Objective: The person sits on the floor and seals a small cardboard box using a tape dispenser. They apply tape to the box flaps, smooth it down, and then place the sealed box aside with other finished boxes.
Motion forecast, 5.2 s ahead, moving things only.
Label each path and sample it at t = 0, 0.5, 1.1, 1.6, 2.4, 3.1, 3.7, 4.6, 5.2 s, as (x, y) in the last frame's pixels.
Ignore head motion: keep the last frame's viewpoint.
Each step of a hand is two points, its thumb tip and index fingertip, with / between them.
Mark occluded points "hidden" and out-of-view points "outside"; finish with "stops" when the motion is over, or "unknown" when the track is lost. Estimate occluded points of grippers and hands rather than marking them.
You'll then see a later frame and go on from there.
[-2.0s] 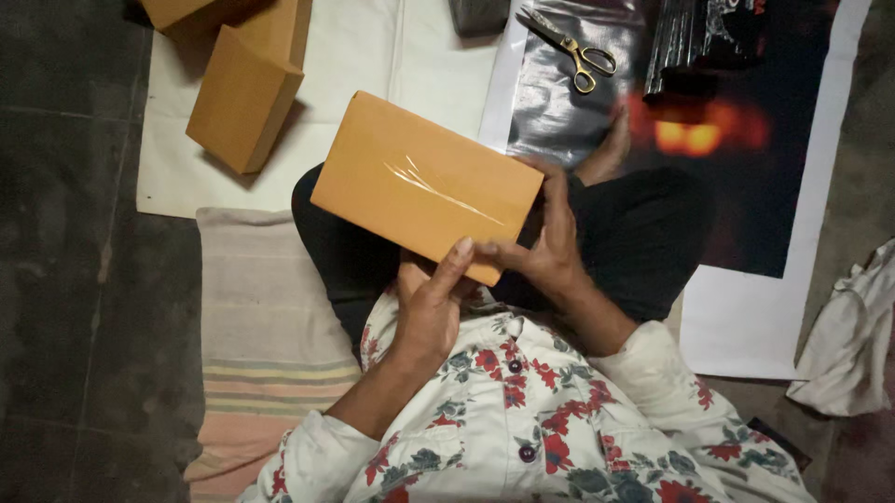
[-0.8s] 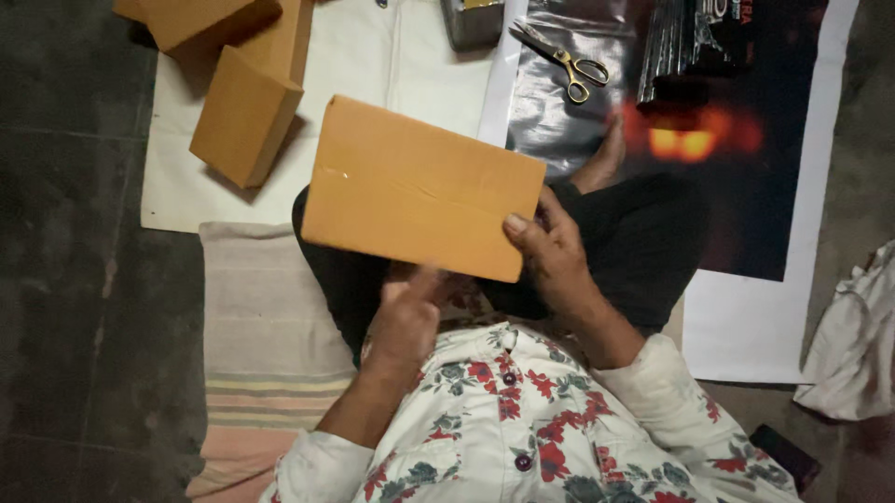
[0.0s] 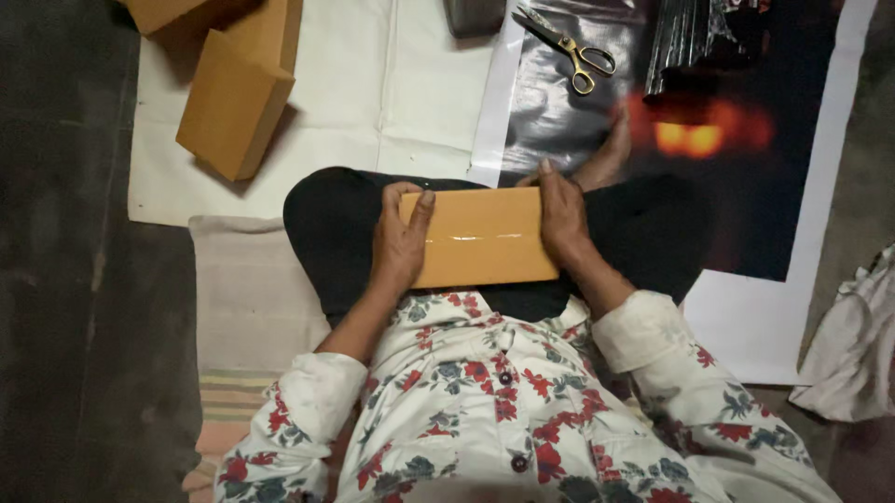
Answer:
small brown cardboard box: (478, 238) (481, 237) (427, 203) (451, 207) (459, 210) (451, 219) (447, 222) (457, 163) (521, 138)
left hand: (428, 192)/(415, 191) (427, 192)/(419, 192) (405, 181)/(408, 183) (406, 183)/(409, 185) (403, 186)/(406, 185) (431, 215)/(430, 201) (426, 215)/(426, 211) (434, 210)/(407, 174) (467, 218)/(443, 171)
right hand: (548, 168)/(526, 192) (447, 197)/(478, 143) (469, 170)/(494, 122) (547, 152)/(506, 168) (539, 160)/(530, 178) (526, 166)/(561, 136) (514, 164)/(557, 119) (565, 139)/(563, 121) (576, 147)/(551, 137)

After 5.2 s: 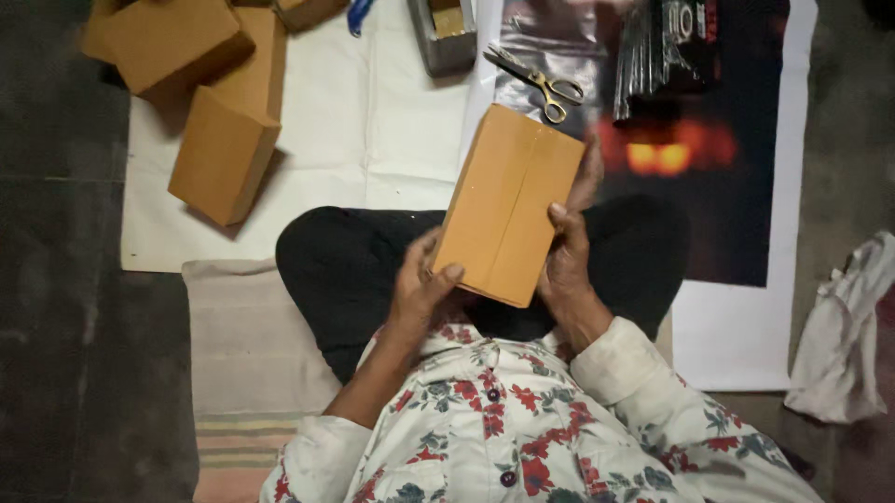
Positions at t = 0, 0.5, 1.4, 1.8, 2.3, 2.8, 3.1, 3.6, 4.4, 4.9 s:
small brown cardboard box: (509, 205) (495, 216) (304, 30) outside outside stops
small brown cardboard box: hidden hidden hidden hidden hidden hidden hidden hidden (501, 100) (436, 127)
left hand: (465, 271)/(441, 229) (469, 283)/(456, 257) (308, 71)/(327, 82) outside/(271, 17) (405, 153)/(411, 149) (407, 159)/(413, 159) (421, 168)/(417, 160) (443, 237)/(437, 214) (426, 128)/(450, 138) (431, 130)/(456, 132)
right hand: (559, 201)/(536, 193) (508, 156)/(575, 115) (518, 181)/(527, 170) (516, 186)/(525, 172) (505, 186)/(525, 166) (551, 33)/(555, 21) outside outside (460, 154)/(460, 146) (500, 180)/(514, 126)

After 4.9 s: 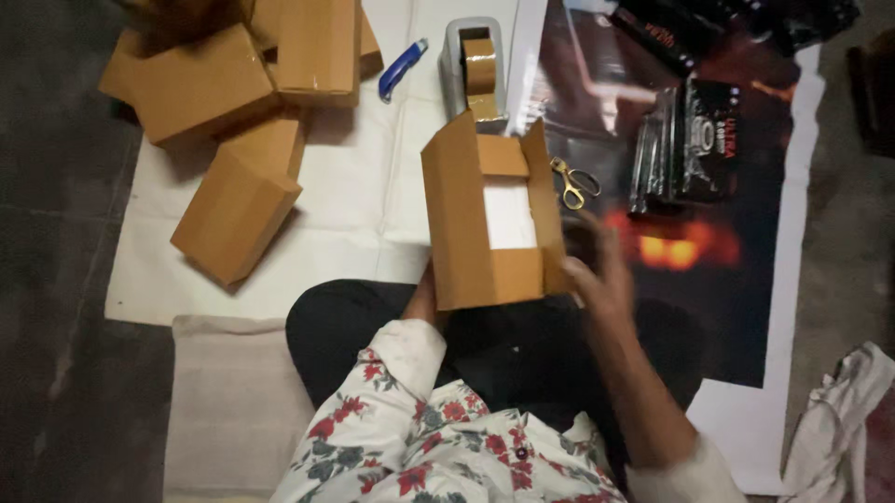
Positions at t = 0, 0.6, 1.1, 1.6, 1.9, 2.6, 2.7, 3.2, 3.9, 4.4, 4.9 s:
small brown cardboard box: (492, 212) (521, 249) (551, 254) (498, 261) (499, 255) (501, 273) (499, 276) (494, 281) (493, 279) (494, 272) (476, 256)
gold-handled scissors: (566, 179) (566, 179) (566, 179) (566, 179) (566, 179) (566, 179) (566, 179) (566, 179) (566, 179) (566, 179) (544, 183)
left hand: (480, 215)/(499, 219) (508, 269)/(445, 202) (565, 287)/(506, 212) (504, 267)/(477, 244) (501, 256)/(480, 243) (501, 265)/(475, 244) (502, 266)/(479, 245) (493, 255)/(472, 234) (488, 255)/(477, 233) (494, 240)/(487, 228) (478, 222)/(470, 213)
right hand: (565, 264)/(575, 218) (588, 233)/(577, 230) (608, 251)/(550, 210) (507, 239)/(512, 208) (508, 242)/(511, 215) (505, 233)/(507, 217) (507, 226)/(508, 216) (501, 237)/(505, 223) (498, 242)/(496, 223) (503, 229)/(500, 219) (523, 201)/(540, 182)

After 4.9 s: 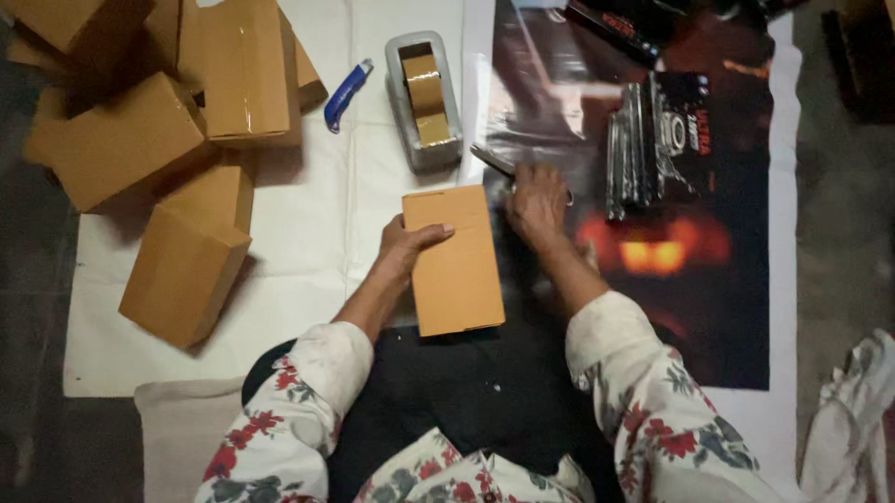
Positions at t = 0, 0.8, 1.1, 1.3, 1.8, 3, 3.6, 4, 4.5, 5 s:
small brown cardboard box: (453, 260) (444, 243) (448, 242) (444, 240) (442, 234) (449, 231) (443, 231) (444, 235) (454, 250) (460, 267)
gold-handled scissors: (520, 177) (462, 172) (458, 182) stops
brown packing tape roll: (422, 84) (422, 84) (430, 82) (434, 83) (439, 72) (424, 84) (442, 87) (428, 91) (431, 93) (431, 103)
left hand: (451, 225)/(444, 213) (437, 212)/(431, 204) (441, 209)/(429, 202) (440, 207)/(434, 198) (441, 205)/(428, 189) (447, 195)/(420, 192) (436, 196)/(413, 195) (440, 197)/(416, 196) (442, 219)/(429, 209) (440, 233)/(430, 228)
right hand: (503, 192)/(520, 170) (505, 154)/(520, 146) (439, 122)/(443, 135) (439, 127)/(448, 135) (450, 122)/(459, 121) (445, 123)/(453, 127) (454, 142)/(475, 122) (454, 184)/(478, 158) (458, 188)/(477, 176) (461, 190)/(481, 182)

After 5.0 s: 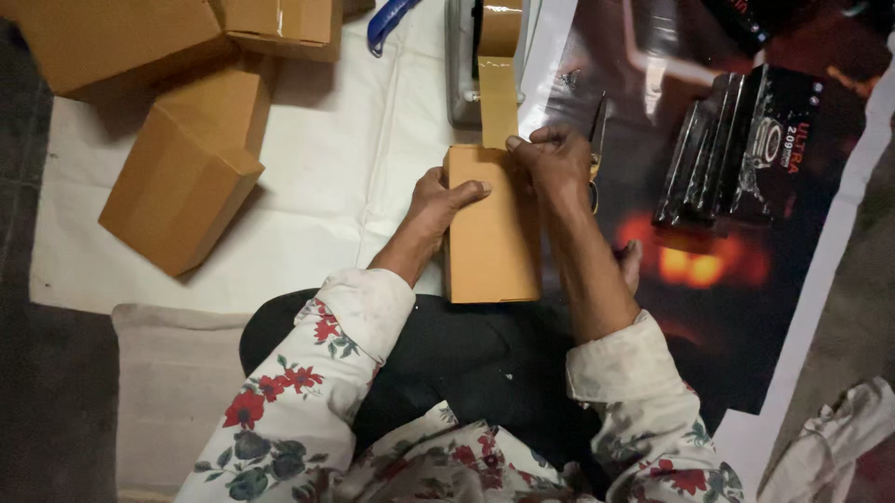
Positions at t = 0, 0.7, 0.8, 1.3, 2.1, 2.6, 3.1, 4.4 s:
small brown cardboard box: (492, 224) (498, 195) (496, 197) (492, 214) stops
brown packing tape roll: (501, 29) (502, 39) (500, 40) (502, 55) (499, 61) stops
left hand: (483, 184)/(465, 175) (489, 152)/(467, 130) (484, 157)/(474, 133) (487, 181)/(469, 155) stops
right hand: (512, 141)/(535, 137) (518, 156)/(542, 147) (517, 161)/(543, 152) (515, 166)/(541, 157) (513, 163)/(539, 159) (512, 171)/(537, 165) (513, 165)/(538, 161) (508, 170)/(546, 173)

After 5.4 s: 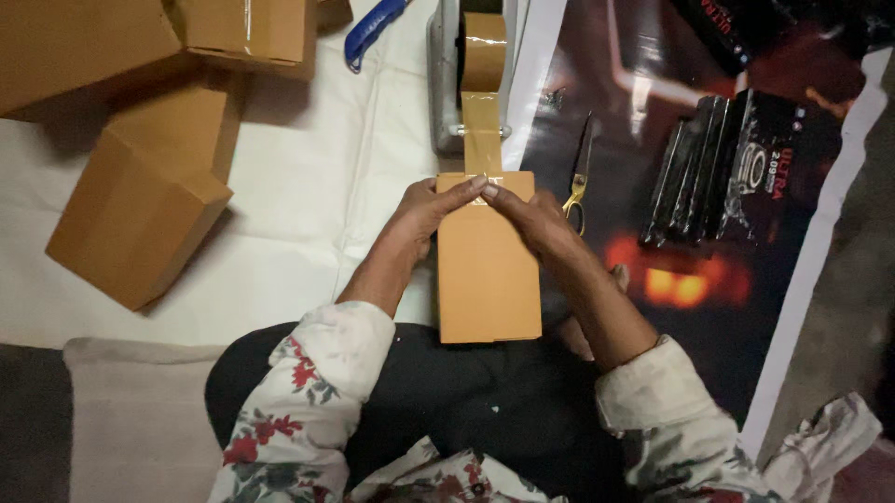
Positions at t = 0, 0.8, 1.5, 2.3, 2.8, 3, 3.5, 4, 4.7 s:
small brown cardboard box: (488, 257) (487, 249) (476, 250) (479, 242) (477, 239) (478, 238) (480, 235) (476, 234) (480, 224)
left hand: (481, 179)/(477, 185) (478, 174)/(460, 176) (476, 172)/(458, 173) (480, 169)/(463, 169) (481, 168)/(462, 168) (479, 169)/(462, 168) (409, 130)/(471, 146) (409, 127)/(472, 137) (405, 129)/(472, 135)
right hand: (488, 187)/(481, 196) (484, 198)/(493, 180) (494, 170)/(491, 182) (494, 172)/(498, 172) (479, 195)/(498, 173) (480, 191)/(497, 169) (481, 189)/(494, 170) (477, 200)/(501, 170) (474, 213)/(518, 170)

